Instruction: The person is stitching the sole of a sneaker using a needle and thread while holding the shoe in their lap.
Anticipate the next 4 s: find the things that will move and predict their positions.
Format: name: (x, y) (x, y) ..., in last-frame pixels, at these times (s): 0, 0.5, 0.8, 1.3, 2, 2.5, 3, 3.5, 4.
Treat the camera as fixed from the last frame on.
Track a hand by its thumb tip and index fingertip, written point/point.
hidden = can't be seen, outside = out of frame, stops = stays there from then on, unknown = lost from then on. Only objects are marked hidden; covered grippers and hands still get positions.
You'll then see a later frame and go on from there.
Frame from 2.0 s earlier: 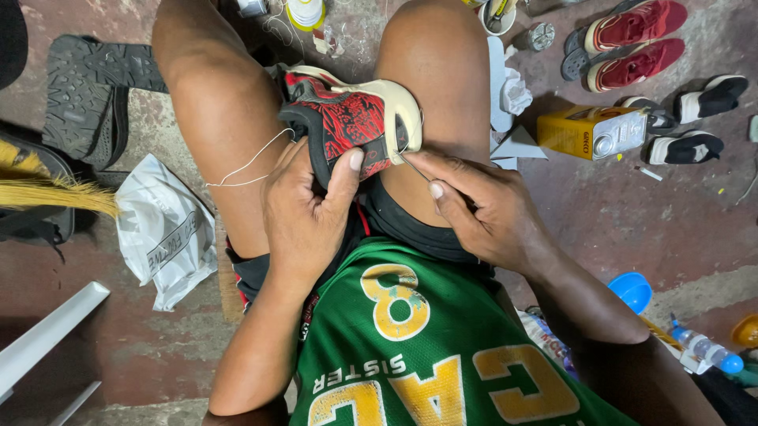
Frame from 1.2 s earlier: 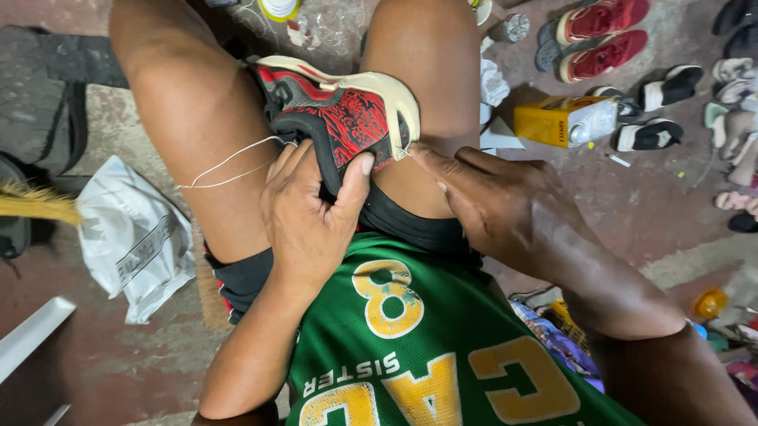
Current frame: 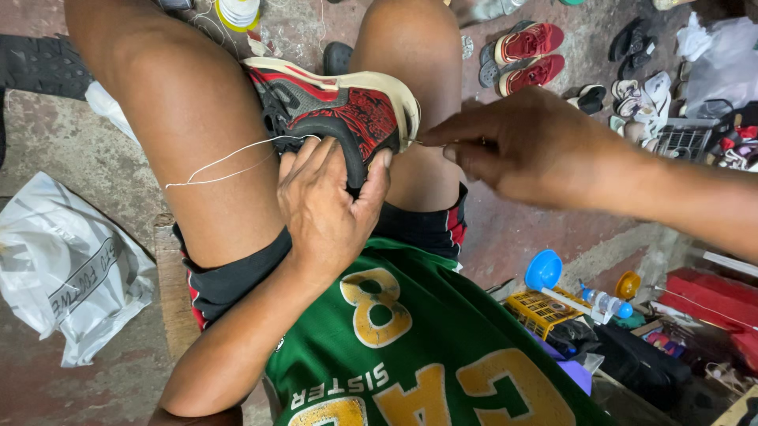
red and black sneaker: (338, 112) (336, 113) (336, 113) (332, 113) (348, 116) (368, 113) (385, 112) (377, 117) (377, 114)
wooden-handled stitching awl: (436, 143) (430, 140) (426, 138) (419, 135) hidden hidden hidden hidden hidden
white thread: (225, 161) (225, 161) (225, 161) (225, 161) (276, 209) (305, 205) (224, 197) (312, 175) hidden
left hand: (384, 156)/(366, 154) (382, 156)/(366, 147) (381, 156)/(365, 152) (380, 153)/(356, 160) (208, 221)/(173, 190) (298, 216)/(292, 210) (399, 178)/(399, 159) (328, 188)/(322, 185) (338, 154)/(359, 165)
right hand: (468, 159)/(426, 140) (454, 148)/(420, 136) (453, 151)/(417, 138) (427, 143)/(411, 135) (493, 148)/(475, 131) (513, 150)/(491, 127) (503, 146)/(490, 127) (493, 132)/(486, 118) (487, 132)/(479, 128)

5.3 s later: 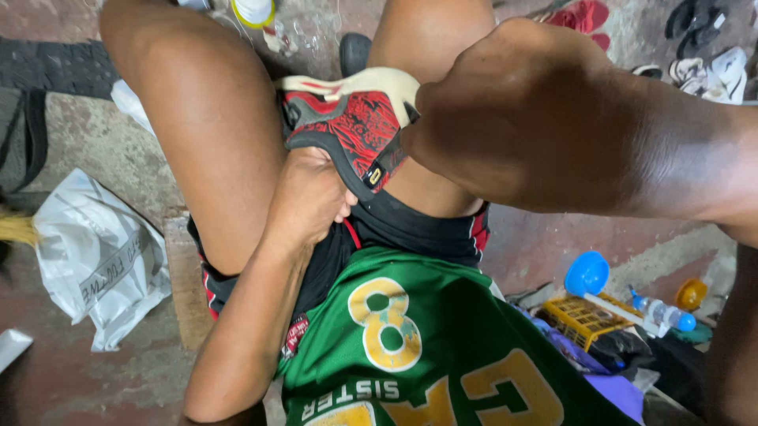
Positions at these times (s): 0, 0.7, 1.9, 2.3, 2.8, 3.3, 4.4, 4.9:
red and black sneaker: (353, 121) (353, 123) (355, 122) (357, 120) (358, 121) (356, 118) (366, 123) (371, 128)
wooden-handled stitching awl: hidden hidden (423, 136) (434, 125) (453, 112) (472, 98) (466, 86) (448, 129)
left hand: (357, 162)/(359, 175) (355, 160)/(355, 174) (355, 164)/(356, 184) (353, 159)/(354, 181) (312, 151)/(325, 135) (327, 169)/(337, 161) (332, 158)/(341, 156) (347, 147)/(352, 140)
right hand: (464, 152)/(460, 146) (453, 151)/(433, 146) (457, 125)/(478, 127) (437, 141)/(511, 113) (471, 110)/(545, 70) (440, 121)/(499, 102) (415, 95)/(402, 82) (418, 165)/(384, 78)

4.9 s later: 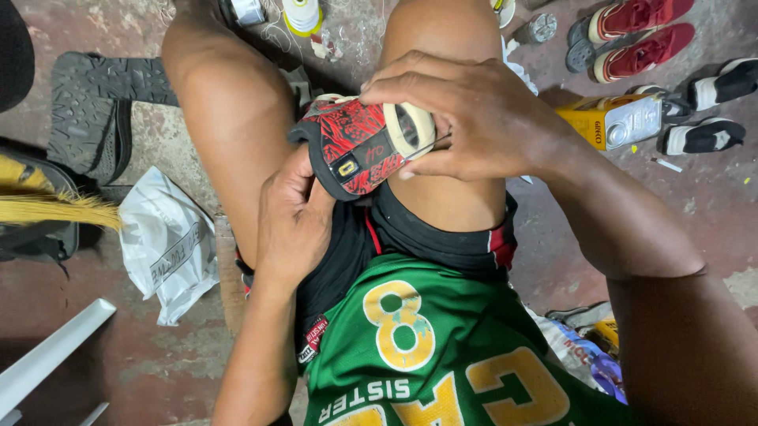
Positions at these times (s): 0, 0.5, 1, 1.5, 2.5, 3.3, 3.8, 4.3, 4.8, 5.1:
red and black sneaker: (361, 142) (404, 131) (427, 139) (431, 140) (444, 131) (410, 127) (376, 104) (350, 100) (345, 101) (343, 100)
wooden-handled stitching awl: (436, 142) (459, 146) (482, 150) (504, 153) hidden (502, 152) (547, 136) (465, 161) (433, 164) (432, 164)
white thread: hidden (369, 167) (369, 163) (368, 159) (426, 153) hidden hidden hidden hidden hidden
left hand: (339, 159)/(348, 152) (302, 130)/(314, 153) (422, 173)/(423, 162) (352, 158)/(324, 194) (435, 157)/(430, 142) (398, 146)/(407, 136) (370, 156)/(373, 134) (359, 153)/(354, 133) (361, 158)/(352, 132) (362, 159)/(353, 136)
right hand: (410, 176)/(367, 96) (473, 170)/(447, 78) (491, 181)/(466, 96) (474, 181)/(448, 101) (500, 173)/(480, 86) (466, 179)/(458, 78) (581, 97)/(552, 97) (470, 181)/(466, 147) (448, 171)/(423, 141) (447, 172)/(424, 141)

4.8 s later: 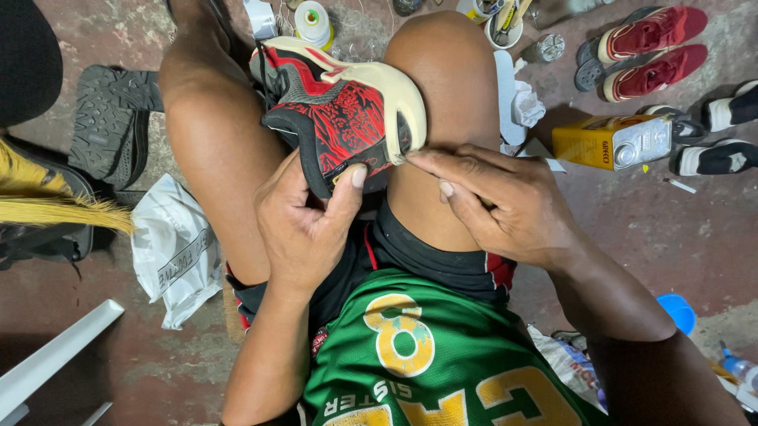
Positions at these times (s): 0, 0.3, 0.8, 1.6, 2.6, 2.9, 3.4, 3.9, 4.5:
red and black sneaker: (343, 112) (342, 112) (334, 108) (318, 112) (312, 117) (330, 126) (337, 121) (344, 119) (346, 118)
wooden-handled stitching awl: (429, 174) (428, 174) (413, 160) hidden hidden hidden hidden hidden hidden
white thread: hidden hidden hidden (271, 133) (298, 140) (306, 142) (310, 161) (313, 177) hidden
left hand: (359, 167)/(351, 143) (360, 168)/(352, 146) (367, 168)/(354, 142) (354, 158)/(345, 138) (308, 188)/(317, 155) (360, 186)/(353, 179) (357, 178)/(365, 145) (229, 199)/(226, 202) (369, 166)/(362, 157)
right hand: (444, 181)/(419, 151) (443, 182)/(420, 152) (471, 221)/(431, 153) (447, 193)/(417, 149) (469, 187)/(444, 160) (467, 172)/(447, 147) (472, 161)/(466, 139) (480, 151)/(471, 128) (504, 164)/(470, 135)

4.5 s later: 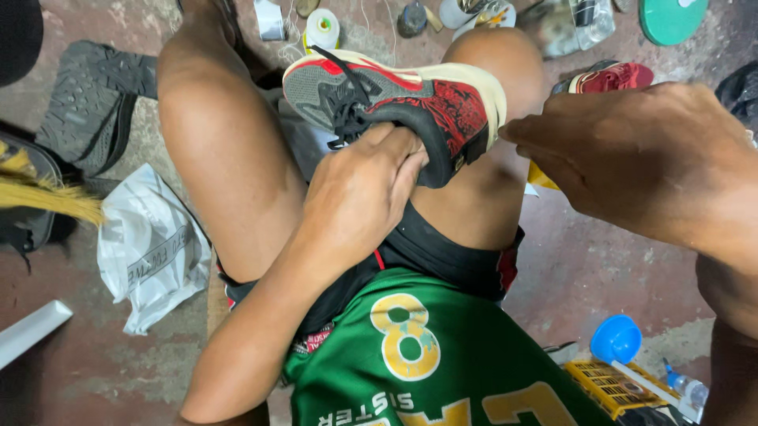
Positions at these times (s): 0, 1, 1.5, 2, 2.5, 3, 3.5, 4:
red and black sneaker: (400, 106) (398, 111) (398, 118) (387, 117) (389, 117) (384, 121) stops
left hand: (422, 154)/(415, 145) (411, 160)/(405, 147) (373, 149)/(385, 162) (402, 149)/(415, 154) (404, 147)/(409, 162) (401, 154)/(415, 161) (391, 162)/(415, 150) (367, 168)/(366, 183)
right hand: (543, 163)/(514, 135) (524, 158)/(506, 138) (520, 157)/(519, 150) (509, 150)/(500, 142) (480, 153)/(476, 146) (465, 164)/(466, 155) (483, 162)/(467, 157) (480, 154)/(473, 139)

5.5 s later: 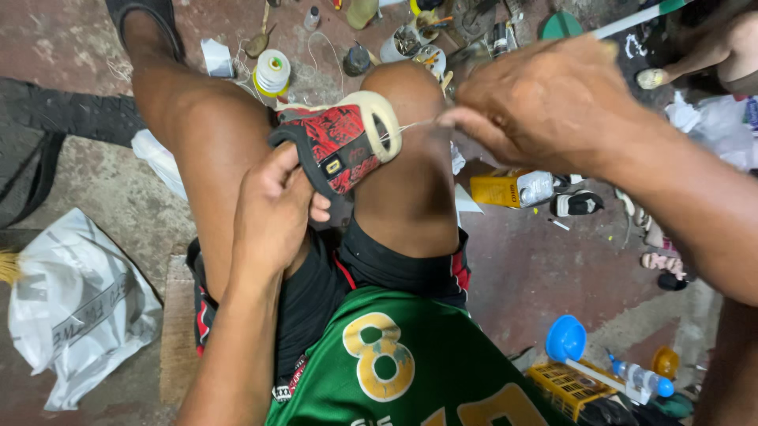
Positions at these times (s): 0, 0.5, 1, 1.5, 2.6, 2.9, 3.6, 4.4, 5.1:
red and black sneaker: (340, 140) (356, 132) stops
wooden-handled stitching awl: (434, 121) (417, 130) (419, 116) (434, 151) (461, 176) (412, 167) (462, 182) (404, 154) (468, 158)
white thread: (409, 127) (397, 129) (407, 128) (402, 112) (356, 117) (347, 108) (349, 113) (346, 117) (432, 152)
left hand: (318, 162)/(333, 160) (385, 165)/(375, 139) (398, 134)/(393, 119) (378, 119)/(376, 108) (312, 101)/(313, 91) (286, 83)/(297, 83) (283, 100)/(295, 99) (291, 107)/(302, 102) (405, 165)/(416, 113)
right hand: (446, 123)/(482, 110) (431, 136)/(455, 128) (439, 117)/(463, 110) (426, 169)/(424, 153) (425, 172)/(434, 170) (378, 174)/(417, 162) (448, 179)/(461, 161) (427, 166)/(416, 149) (479, 165)/(477, 150)

